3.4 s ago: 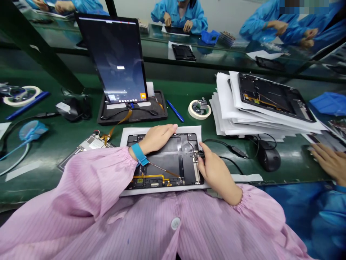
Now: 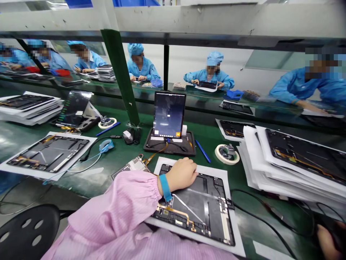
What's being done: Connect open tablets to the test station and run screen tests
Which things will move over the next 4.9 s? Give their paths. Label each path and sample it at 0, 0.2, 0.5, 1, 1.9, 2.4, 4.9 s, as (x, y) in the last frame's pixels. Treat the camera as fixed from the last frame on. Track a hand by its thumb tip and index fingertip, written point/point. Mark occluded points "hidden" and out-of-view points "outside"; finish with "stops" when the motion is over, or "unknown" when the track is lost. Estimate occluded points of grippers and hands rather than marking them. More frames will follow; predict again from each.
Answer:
open black tablet on white sheet: (194, 204) (192, 203) (187, 198) (189, 202) (185, 200) (185, 201) (148, 117)
blue pen: (203, 151) (203, 151) (203, 151) (203, 151) (252, 205) (249, 205) (199, 148)
black USB cable: (259, 219) (259, 219) (233, 204) (230, 174) stops
orange flex ribbon cable: (148, 163) (148, 163) (148, 163) (148, 163) (164, 182) (165, 182) (157, 149)
left hand: (198, 174)/(194, 174) (201, 177)/(194, 174) (198, 169)/(191, 172) (201, 172)/(195, 171) (174, 185)/(167, 187) (171, 186)/(170, 189) (165, 147)/(166, 149)

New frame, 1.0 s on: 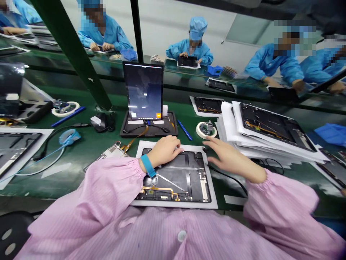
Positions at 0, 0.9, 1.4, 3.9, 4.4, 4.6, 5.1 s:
open black tablet on white sheet: (173, 176) (169, 175) (169, 176) (118, 95) stops
open black tablet on white sheet: (209, 105) (209, 105) (209, 105) hidden hidden (191, 63) (178, 163)
blue pen: (184, 130) (225, 168) (222, 168) (181, 126) stops
orange flex ribbon cable: (126, 148) (147, 164) (148, 164) (136, 133) (139, 135) (138, 134) (126, 133)
left hand: (183, 148)/(177, 149) (157, 165)/(150, 168) (155, 166)/(155, 168) (142, 128)/(144, 131) (145, 129)/(148, 132) (145, 130)/(147, 131) (131, 126)/(134, 125)
right hand: (208, 154)/(202, 143) (205, 159)/(208, 159) (202, 161)/(204, 165) unknown

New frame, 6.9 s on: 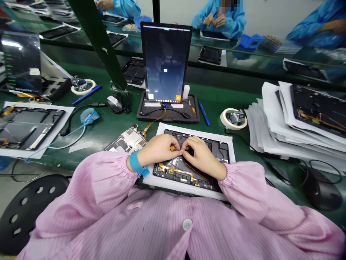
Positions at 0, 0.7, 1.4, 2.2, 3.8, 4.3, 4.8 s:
black USB cable: (241, 140) (241, 140) (241, 140) (269, 187) (292, 185) stops
orange flex ribbon cable: (172, 148) (145, 133) stops
black computer mouse: (323, 191) (323, 191) (323, 191) (323, 191) hidden hidden (338, 198)
left hand: (180, 152)/(178, 154) (202, 150)/(198, 140) (214, 143)/(208, 141) (217, 144)/(206, 141) stops
right hand: (183, 152)/(184, 152) (249, 155)/(247, 154) (234, 138)/(224, 131) (239, 164)/(234, 166) unknown

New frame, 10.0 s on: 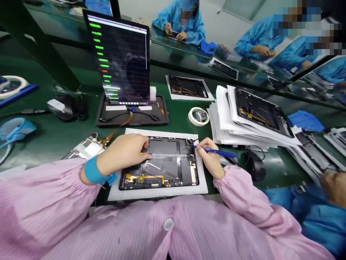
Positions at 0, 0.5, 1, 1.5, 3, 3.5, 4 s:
open black tablet on white sheet: (159, 163) (160, 163) (160, 164) (160, 164) hidden (183, 86) (183, 86)
open black tablet on white sheet: (188, 87) (188, 87) (188, 87) (188, 87) (188, 87) (166, 58) (269, 83)
blue pen: (215, 151) (212, 154) (176, 121) stops
orange flex ribbon cable: (145, 152) (144, 153) (143, 151) (142, 152) (117, 108) (117, 109) (113, 109)
left hand: (151, 155)/(145, 150) (151, 157)/(142, 156) (145, 155)/(145, 157) (147, 152)/(145, 155) (125, 104)/(129, 107) (126, 104)/(129, 107) (122, 104)/(125, 106)
right hand: (197, 146)/(200, 148) (196, 149)/(199, 152) (189, 116)/(187, 106) (193, 116)/(193, 117) unknown

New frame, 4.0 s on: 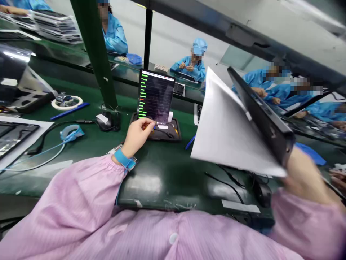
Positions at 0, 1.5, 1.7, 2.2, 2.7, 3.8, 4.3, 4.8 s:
open black tablet on white sheet: (257, 119) (169, 178) (169, 178) (169, 178) (169, 178) (172, 178) (173, 178) (177, 179)
black USB cable: (224, 183) (224, 183) (224, 183) (224, 183) (224, 183) (217, 188) (217, 185) (207, 178)
orange flex ribbon cable: (147, 126) (155, 160) (155, 161) (158, 158) (152, 158) (135, 156) stops
left hand: (155, 123)/(155, 124) (155, 162)/(156, 165) (156, 162)/(156, 165) (161, 161)/(160, 160) (167, 121)/(165, 112) (191, 158)/(184, 159) (191, 155)/(183, 158) (192, 155)/(185, 157)
right hand: (261, 154)/(258, 148) (160, 163)/(161, 164) (160, 163)/(161, 164) (163, 159)/(162, 159) (163, 159)/(162, 159) (208, 185)/(205, 183) (209, 181)/(206, 180) (208, 181)/(203, 179)

